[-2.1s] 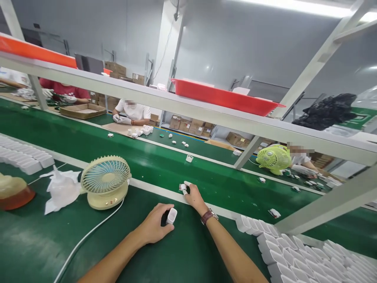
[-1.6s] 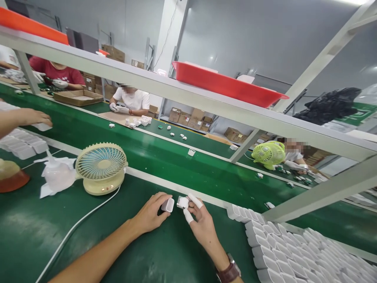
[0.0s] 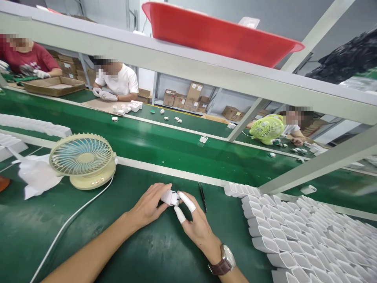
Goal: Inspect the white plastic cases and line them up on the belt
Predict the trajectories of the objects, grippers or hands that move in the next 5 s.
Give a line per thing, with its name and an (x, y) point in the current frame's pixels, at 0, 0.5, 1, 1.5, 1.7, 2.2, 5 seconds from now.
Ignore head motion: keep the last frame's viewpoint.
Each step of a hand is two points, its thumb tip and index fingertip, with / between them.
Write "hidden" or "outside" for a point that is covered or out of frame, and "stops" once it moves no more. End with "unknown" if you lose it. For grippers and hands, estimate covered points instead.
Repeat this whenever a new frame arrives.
white plastic case: (168, 197) (172, 201) (176, 201) (178, 201) (179, 201) (180, 201) (206, 165)
left hand: (167, 200)/(172, 184) (168, 207)/(175, 193) (171, 206)/(174, 202) (172, 206)/(176, 200) (174, 201)/(173, 195) (175, 207)/(173, 189) (264, 256)/(259, 256)
right hand: (180, 207)/(179, 191) (178, 207)/(176, 190) (179, 209)/(174, 200) (180, 208)/(176, 195) (179, 210)/(178, 190) (178, 209)/(178, 191) (162, 220)/(157, 212)

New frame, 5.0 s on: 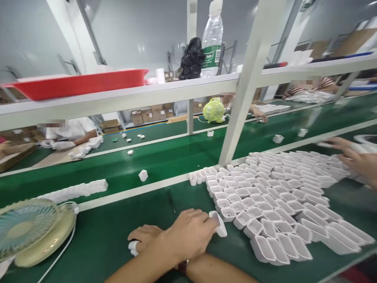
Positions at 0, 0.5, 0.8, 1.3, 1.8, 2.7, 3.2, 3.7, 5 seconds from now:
white plastic case: (218, 224) (122, 211) (117, 215) (114, 216) stops
row of white plastic cases: (90, 188) (90, 188) (90, 188) (90, 188) (90, 188) (130, 177) (143, 177) (194, 208) (215, 213)
row of white plastic cases: (55, 196) (55, 196) (55, 196) (55, 196) (55, 196) (55, 196) (55, 196) (55, 196) (132, 177)
left hand: (212, 228)/(212, 230) (118, 216)/(123, 216) (111, 221)/(115, 218) (113, 223)/(113, 211) (111, 222)/(111, 205) (119, 180)/(118, 173) (126, 183)/(132, 172) (177, 192)/(185, 181) (135, 177)/(131, 165)
right hand: (133, 247)/(128, 241) (134, 251)/(132, 247) (155, 208)/(151, 204) (154, 215)/(149, 209) (138, 239)/(127, 229) (148, 179)/(149, 169) (159, 184)/(159, 172) (212, 252)/(216, 225) (175, 243)/(170, 221)

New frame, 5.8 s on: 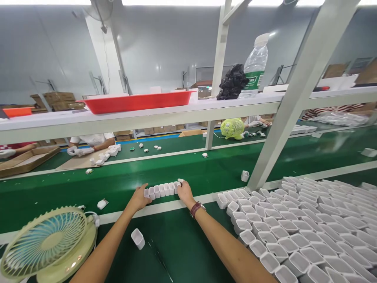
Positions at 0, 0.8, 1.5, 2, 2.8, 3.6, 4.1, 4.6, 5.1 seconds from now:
white plastic case: (138, 239) (138, 239) (138, 239) (138, 239) (138, 239) (138, 239) (138, 239) (141, 242) (144, 244)
row of white plastic cases: (162, 189) (200, 224) (236, 253) (244, 265) (235, 243) stops
small white charger insert: (163, 208) (163, 208) (163, 208) (163, 208) (163, 208) (163, 208) (163, 208) (163, 208) (156, 202)
left hand: (149, 200)/(148, 184) (188, 216)/(189, 192) (221, 236)/(216, 209) (236, 269)/(234, 254) outside outside (149, 239)/(143, 223) (146, 241)/(142, 227) (149, 244)/(144, 223)
right hand: (174, 179)/(176, 177) (233, 281)/(238, 248) outside outside outside unknown

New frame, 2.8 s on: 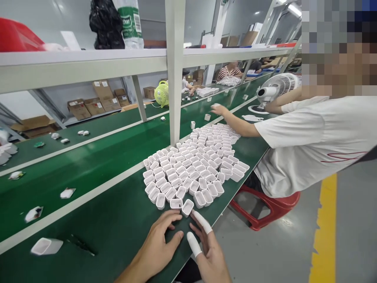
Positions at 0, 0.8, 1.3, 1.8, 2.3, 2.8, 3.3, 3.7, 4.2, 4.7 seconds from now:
white plastic case: (47, 247) (47, 247) (47, 247) (53, 244) (54, 244) (48, 246) (46, 248) (40, 251) (36, 252) (34, 253)
small white charger insert: (34, 213) (34, 213) (34, 213) (34, 213) (45, 201) (16, 243) (2, 257) outside outside outside
left hand: (179, 230)/(184, 217) (162, 245)/(168, 230) (57, 237)/(48, 226) (64, 238)/(60, 228) (67, 239)/(58, 224) (64, 240)/(55, 225) (62, 242)/(53, 227) (58, 244)/(47, 227) (56, 245)/(42, 229) (51, 248)/(40, 228)

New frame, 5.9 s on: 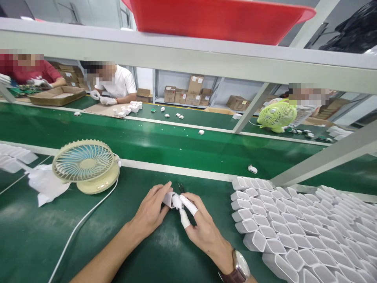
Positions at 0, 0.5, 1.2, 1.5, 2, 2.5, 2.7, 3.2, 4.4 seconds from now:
white plastic case: (169, 199) (170, 200) (171, 201) (173, 201) (173, 205) (174, 205) (174, 209) (174, 204) (165, 190)
left hand: (166, 201)/(171, 181) (167, 201)/(172, 182) (168, 202)/(173, 183) (171, 206)/(174, 185) (171, 209)/(173, 201) (174, 209)/(175, 206) (178, 220)/(178, 196) (178, 208)/(174, 193) (163, 191)/(165, 189)
right hand: (186, 211)/(179, 197) (184, 210)/(179, 196) (182, 210)/(177, 194) (179, 214)/(178, 192) (180, 210)/(175, 198) (179, 211)/(174, 203) (179, 206)/(177, 202) (183, 206)/(176, 197) (176, 221)/(169, 208)

